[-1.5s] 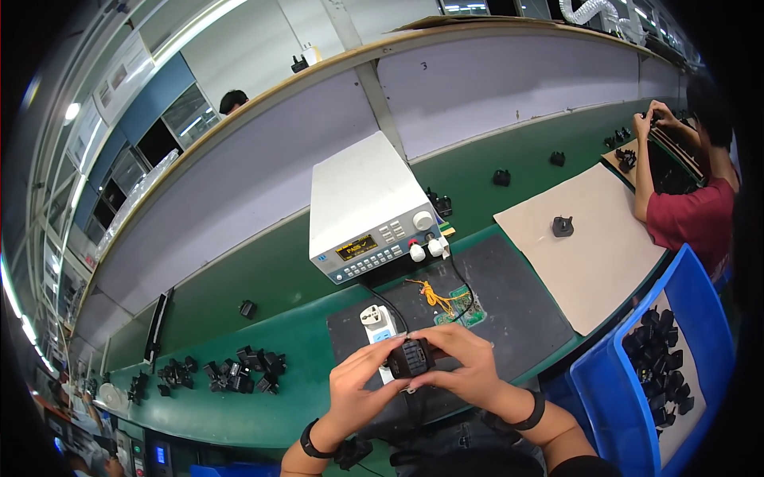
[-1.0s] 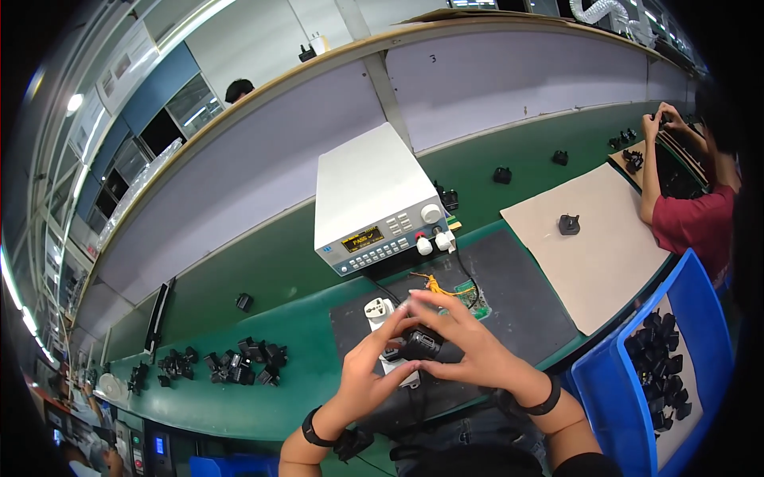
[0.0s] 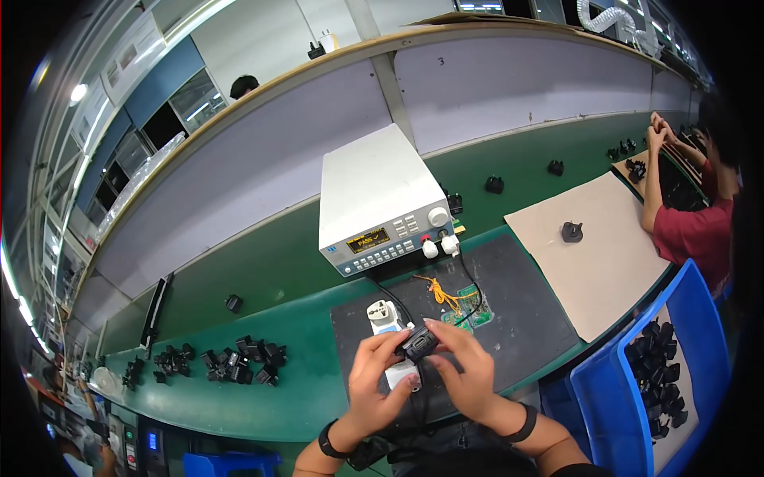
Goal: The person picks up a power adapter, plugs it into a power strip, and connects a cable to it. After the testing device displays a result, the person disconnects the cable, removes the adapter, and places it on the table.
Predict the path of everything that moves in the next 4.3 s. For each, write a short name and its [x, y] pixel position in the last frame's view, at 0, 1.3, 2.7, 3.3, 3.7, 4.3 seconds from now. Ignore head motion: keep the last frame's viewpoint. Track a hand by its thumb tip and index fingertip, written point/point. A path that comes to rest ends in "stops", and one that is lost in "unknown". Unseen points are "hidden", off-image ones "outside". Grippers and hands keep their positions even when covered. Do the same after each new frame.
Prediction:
black power adapter: [418, 345] [408, 343] [381, 305] stops
black power adapter: hidden hidden [393, 351] [393, 351] [396, 351] [278, 279]
black power adapter: hidden hidden hidden hidden [453, 207] [499, 264]
left hand: [418, 374]/[406, 335] [414, 350]/[402, 325] [386, 322]/[380, 295] [388, 336]/[385, 298] [399, 366]/[392, 338] [283, 283]/[270, 272]
right hand: [425, 364]/[431, 324] [422, 364]/[411, 317] [415, 305]/[413, 297] [428, 315]/[421, 296] [465, 216]/[453, 199] [502, 277]/[494, 258]

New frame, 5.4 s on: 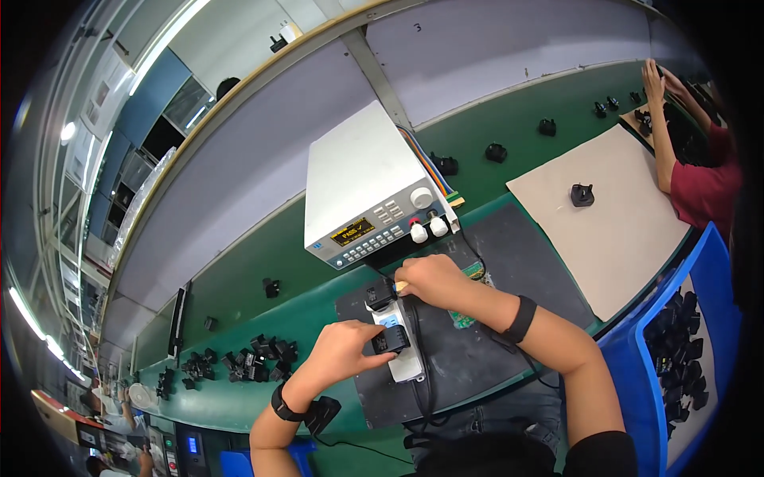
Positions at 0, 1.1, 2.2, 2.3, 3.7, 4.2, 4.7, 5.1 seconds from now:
black power adapter: [380, 295] [380, 295] [380, 295] [380, 295] [340, 303] [293, 280] [276, 286] [276, 286]
black power adapter: hidden hidden hidden hidden hidden [449, 178] [406, 290] [368, 295]
black cable with yellow USB plug: [402, 286] [419, 330] stops
left hand: [389, 357]/[383, 331] [393, 359]/[384, 331] [400, 360]/[392, 329] [399, 360]/[391, 329] [345, 318]/[333, 290] [302, 284]/[285, 270] [390, 331]/[384, 295] [375, 313]/[365, 279]
right hand: [405, 297]/[401, 282] [423, 339]/[418, 328] [438, 235]/[449, 225] [437, 235]/[449, 225] [463, 377]/[470, 367] [459, 190]/[454, 170] [422, 302]/[418, 279] [393, 302]/[391, 290]

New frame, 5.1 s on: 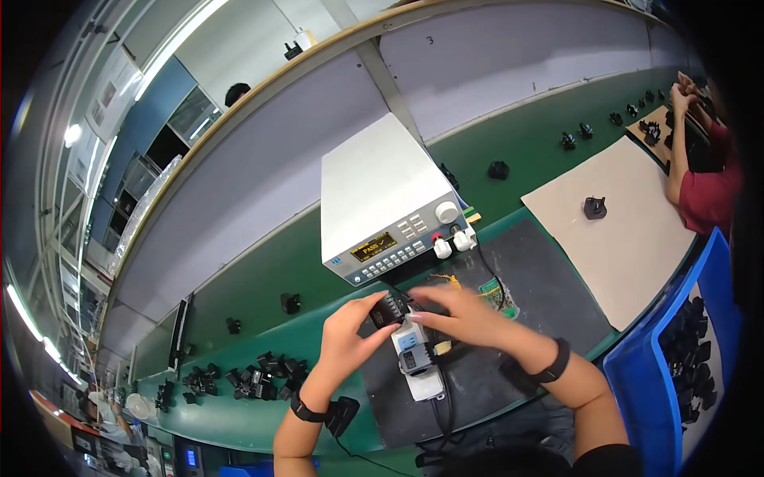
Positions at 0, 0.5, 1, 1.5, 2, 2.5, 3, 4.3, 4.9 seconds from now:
black power adapter: [417, 358] [417, 358] [417, 358] [417, 354] [303, 285] [287, 301] stops
black power adapter: [498, 171] [498, 171] [498, 171] [498, 171] [471, 183] [440, 303] [409, 356] [419, 354] [416, 358]
black cable with yellow USB plug: [443, 347] [450, 320] [417, 304] [423, 299] [423, 299] [423, 299] [423, 299] [438, 347] [442, 347]
left hand: [395, 329]/[386, 294] [399, 327]/[392, 301] [398, 330]/[392, 301] [419, 375]/[410, 342] [315, 300]/[297, 290] [366, 333]/[348, 295] [405, 368]/[405, 333] [415, 373]/[410, 343] [405, 328]/[392, 303]
right hand: [416, 318]/[412, 306] [451, 330]/[448, 321] [420, 308]/[420, 303] [492, 246]/[486, 227] [474, 187]/[470, 177] [463, 304]/[444, 284] [417, 337]/[413, 346] [442, 352]/[435, 341] [451, 323]/[457, 322]

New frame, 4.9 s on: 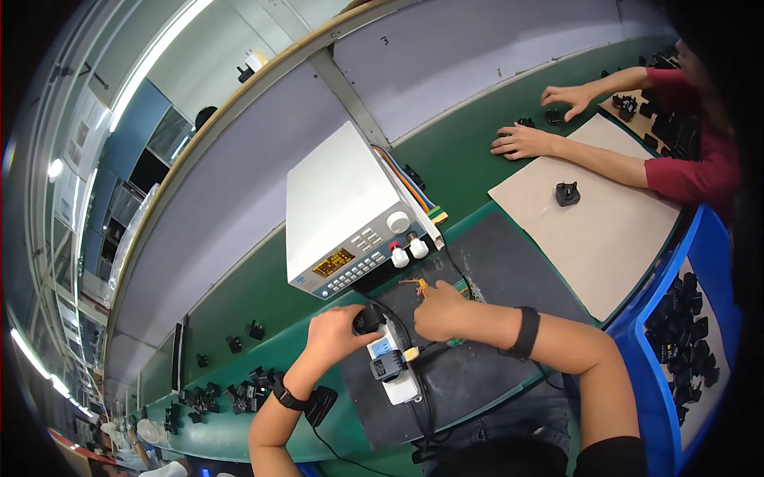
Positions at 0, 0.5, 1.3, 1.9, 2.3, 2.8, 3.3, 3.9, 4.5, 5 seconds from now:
black power adapter: [368, 320] [368, 323] [281, 298] [258, 308] stops
black power adapter: hidden hidden hidden [408, 179] [435, 181] [523, 190] [501, 189] [363, 313] [352, 315] [370, 316]
left hand: [379, 335]/[364, 312] [377, 336]/[363, 317] [290, 302]/[278, 297] [272, 341]/[257, 326] [283, 344]/[271, 329] [289, 358]/[279, 338] [317, 393]/[300, 360] [371, 333]/[352, 301] [356, 327]/[348, 299] [357, 335]/[342, 298]
right hand: [424, 326]/[432, 325] [427, 332]/[433, 328] [440, 189]/[428, 169] [426, 195]/[400, 173] [445, 195]/[431, 178] [534, 210]/[515, 188] [510, 184]/[493, 180] [383, 284]/[370, 323] [367, 314]/[350, 281] [373, 298]/[357, 307]

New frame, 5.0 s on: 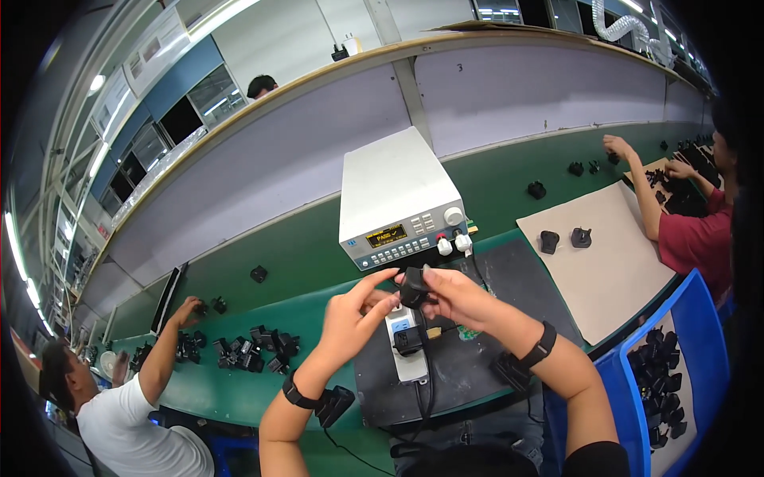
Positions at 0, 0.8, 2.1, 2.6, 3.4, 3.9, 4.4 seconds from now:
black power adapter: [409, 340] [409, 340] [409, 340] [408, 343] [314, 271] [308, 276] [308, 276]
black power adapter: [413, 287] [386, 295] [394, 302] [400, 296] stops
black power adapter: [536, 190] [536, 190] [536, 190] [536, 190] [499, 204] [416, 293] [413, 328]
black cable with yellow USB plug: [433, 333] [433, 333] [418, 294] stops
left hand: [398, 302]/[391, 267] [391, 307]/[383, 284] [397, 318]/[393, 295] [408, 359]/[403, 333] [313, 280]/[291, 254] [413, 346]/[417, 300] [397, 351]/[395, 321]
right hand: [420, 272]/[398, 280] [434, 327]/[433, 316] [415, 307]/[411, 297] [448, 381]/[441, 360] [490, 209]/[487, 201] [428, 323]/[408, 312] [421, 309]/[417, 285]

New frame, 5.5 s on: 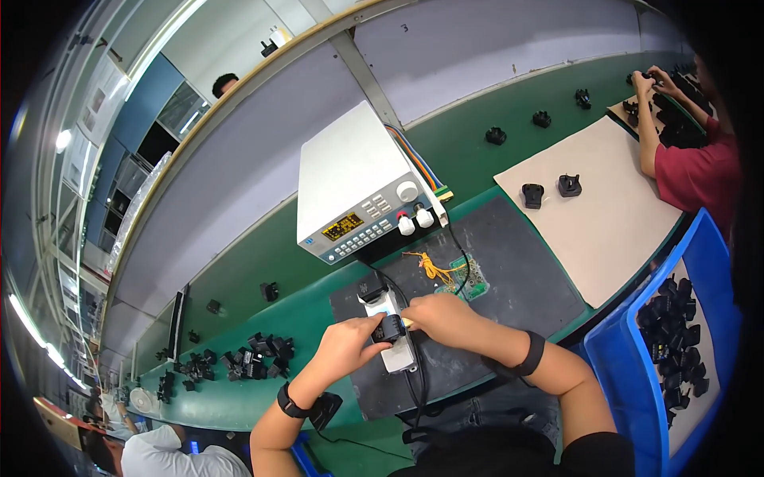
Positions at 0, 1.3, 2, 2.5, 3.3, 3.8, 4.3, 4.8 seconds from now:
black power adapter: [370, 287] [381, 286] [291, 259] [262, 280] stops
black power adapter: [532, 196] [532, 196] [532, 195] [515, 241] [381, 279] [376, 287] [372, 287] [377, 294]
black cable with yellow USB plug: [408, 321] [414, 320] [414, 320] [414, 320] [410, 320] [400, 275] [393, 275] [393, 275]
left hand: [388, 348]/[384, 316] [390, 304]/[373, 290] [296, 268]/[285, 265] [311, 300]/[307, 283] [378, 295]/[380, 270] [380, 302]/[377, 275] stops
right hand: [412, 329]/[410, 320] [453, 363]/[457, 332] [521, 228]/[520, 199] [500, 259]/[493, 222] [421, 327]/[417, 315] [404, 282]/[404, 275] [410, 288]/[407, 272] [445, 182]/[433, 162]

